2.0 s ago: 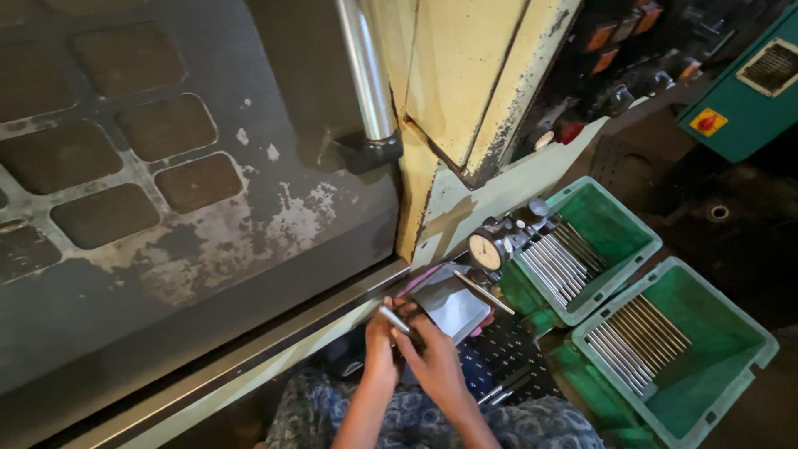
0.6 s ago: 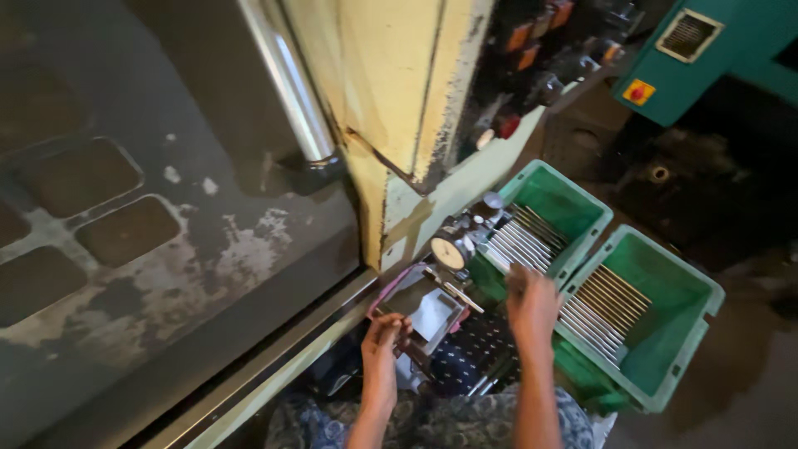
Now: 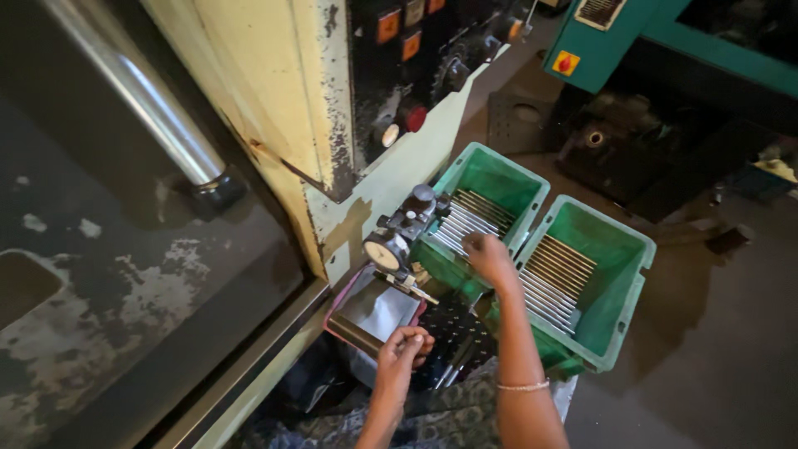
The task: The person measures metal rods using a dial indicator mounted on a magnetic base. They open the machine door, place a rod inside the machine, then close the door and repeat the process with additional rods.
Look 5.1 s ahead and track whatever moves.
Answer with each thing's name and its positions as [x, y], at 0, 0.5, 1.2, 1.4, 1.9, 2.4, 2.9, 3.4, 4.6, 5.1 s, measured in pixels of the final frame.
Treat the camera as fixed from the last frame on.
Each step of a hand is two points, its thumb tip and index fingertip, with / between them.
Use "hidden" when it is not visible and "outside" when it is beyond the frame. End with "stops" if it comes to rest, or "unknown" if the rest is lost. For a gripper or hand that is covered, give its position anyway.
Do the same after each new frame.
bunch of steel rods: hidden hidden [543, 306] [543, 306] [544, 309] [544, 308] [543, 312] [545, 310] [574, 279] [508, 314]
left hand: [418, 335]/[424, 334] [499, 308]/[504, 307] [525, 324]/[532, 313] [524, 324]/[532, 314] [525, 323]/[532, 314] [528, 324]/[533, 318] [525, 323]/[531, 318] [527, 320]/[531, 313] [545, 322]/[532, 307] [435, 306]/[463, 295]
right hand: [464, 240]/[465, 237] [552, 282]/[558, 287] [537, 285]/[546, 294] [539, 284]/[547, 298] [516, 299]/[536, 319] [518, 303]/[534, 321] [523, 313]/[534, 329] [524, 315]/[534, 315] [560, 274]/[555, 286] [488, 315]/[482, 306]

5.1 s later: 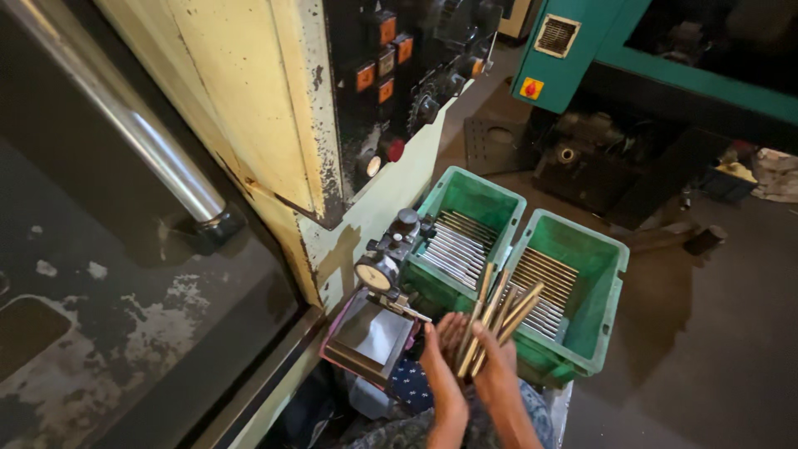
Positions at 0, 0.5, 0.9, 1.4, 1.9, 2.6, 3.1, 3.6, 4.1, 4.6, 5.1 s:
bunch of steel rods: [495, 323] [474, 337] [476, 339] [467, 343] [478, 344] [487, 347] [485, 354] [489, 352] [483, 353] [479, 359] [455, 375]
steel rod: hidden hidden hidden hidden [453, 335] [464, 352] [438, 349] [432, 351] [408, 369] stops
left hand: [427, 324]/[453, 311] [451, 327]/[457, 319] [456, 335]/[457, 330] [463, 327]/[457, 334] [457, 346]/[457, 336] [457, 354]/[458, 340] [440, 350]/[436, 342] [443, 346]/[451, 337] [427, 381]/[436, 370] [425, 359]/[453, 354] [419, 365]/[441, 362]
right hand: [479, 328]/[473, 320] [461, 351]/[459, 336] [453, 350]/[452, 342] [460, 352]/[453, 339] [465, 348]/[455, 345] [471, 350]/[464, 346] [476, 347]/[474, 343] [479, 347]/[477, 341] [475, 347]/[467, 341] [452, 361]/[453, 355] [429, 371]/[433, 365]

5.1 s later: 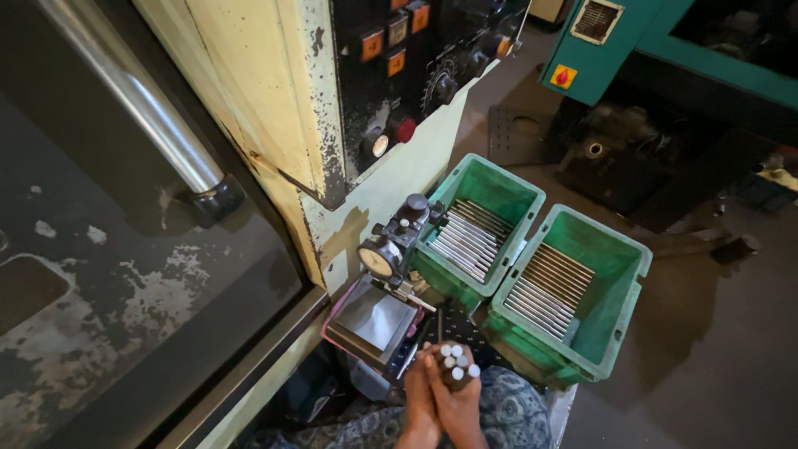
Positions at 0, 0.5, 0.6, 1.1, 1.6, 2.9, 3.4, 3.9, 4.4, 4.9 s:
bunch of steel rods: [455, 365] [462, 363] [456, 368] [459, 362] [450, 358] [418, 355] [414, 351] [411, 357] [403, 366] [403, 366]
steel rod: hidden hidden hidden hidden hidden hidden [442, 338] [457, 336] [452, 354] [443, 364]
left hand: [421, 352]/[444, 351] [409, 383]/[435, 346] [411, 378]/[436, 345] [402, 375]/[437, 340] [394, 367]/[421, 354] [409, 368]/[394, 360] [415, 361]/[399, 348] [403, 365]/[394, 354] [434, 372]/[406, 347] [417, 379]/[386, 331]
right hand: [430, 359]/[435, 354] [462, 336]/[457, 340] [458, 340]/[453, 342] [465, 334]/[453, 330] [449, 338]/[441, 336] [439, 340]/[450, 341] [436, 342]/[443, 341] [444, 332]/[448, 333] [463, 330]/[439, 349] [471, 339]/[444, 350]

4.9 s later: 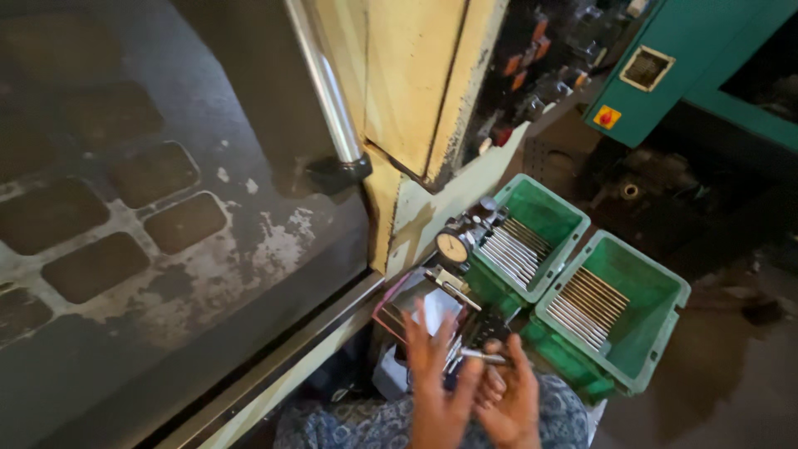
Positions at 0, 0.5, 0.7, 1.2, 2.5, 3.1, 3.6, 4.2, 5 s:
steel rod: [486, 357] [446, 282] [389, 186] [349, 121] [363, 129] [366, 132] stops
left hand: [474, 357]/[450, 312] [241, 102]/[193, 52] [151, 92]/[94, 41] [191, 105]/[151, 45] [193, 102]/[149, 55] [194, 102]/[152, 47] stops
right hand: [514, 338]/[490, 344] [433, 276]/[419, 252] [368, 181]/[370, 148] [326, 117]/[335, 64] [339, 134]/[357, 71] [339, 131]/[359, 76] stops

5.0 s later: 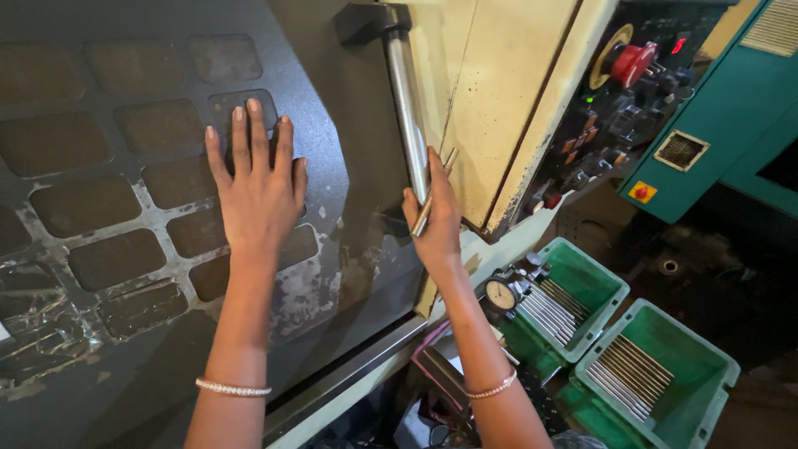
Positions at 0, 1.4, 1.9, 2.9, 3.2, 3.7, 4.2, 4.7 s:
steel rod: [435, 193] [436, 193] [436, 194] [436, 194] [435, 193] [434, 195] [434, 196] [448, 262]
left hand: [302, 158]/[282, 119] [303, 159]/[283, 118] [302, 157]/[266, 113] [301, 158]/[271, 116] [301, 158]/[271, 118] [300, 159]/[275, 118] [298, 160]/[274, 120] [391, 162]/[360, 134]
right hand: [410, 190]/[433, 150] [410, 190]/[434, 151] [410, 191]/[435, 153] [410, 192]/[434, 152] [410, 191]/[434, 153] [409, 193]/[433, 152] [408, 193]/[433, 154] [434, 240]/[452, 207]

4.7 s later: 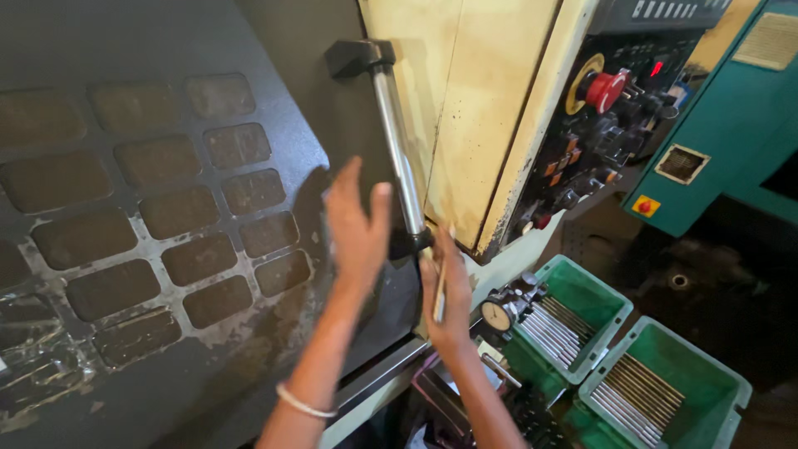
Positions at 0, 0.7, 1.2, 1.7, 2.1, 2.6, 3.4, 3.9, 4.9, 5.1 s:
steel rod: [441, 284] [488, 366] [461, 369] [449, 370] [439, 352] [463, 366] [384, 361] [242, 346] [175, 256] [160, 262]
grey sliding machine door with handle: [264, 239] [271, 243] [161, 285] [127, 296] [126, 295] [163, 281] outside outside outside outside
machined steel rod: hidden hidden hidden hidden hidden hidden hidden [8, 303] [153, 290] [133, 294]
left hand: [383, 187]/[353, 161] [422, 191]/[414, 191] [345, 211]/[337, 216] [318, 221]/[313, 225] [315, 218]/[310, 219] [344, 213]/[334, 213] [180, 283]/[169, 285] outside outside outside
right hand: [427, 262]/[444, 230] [496, 346]/[466, 347] [472, 351]/[444, 351] [461, 352]/[432, 350] [450, 336]/[424, 333] [473, 348]/[445, 346] [394, 335]/[362, 348] [256, 307]/[222, 347] [198, 225]/[178, 240] [174, 232]/[153, 248]

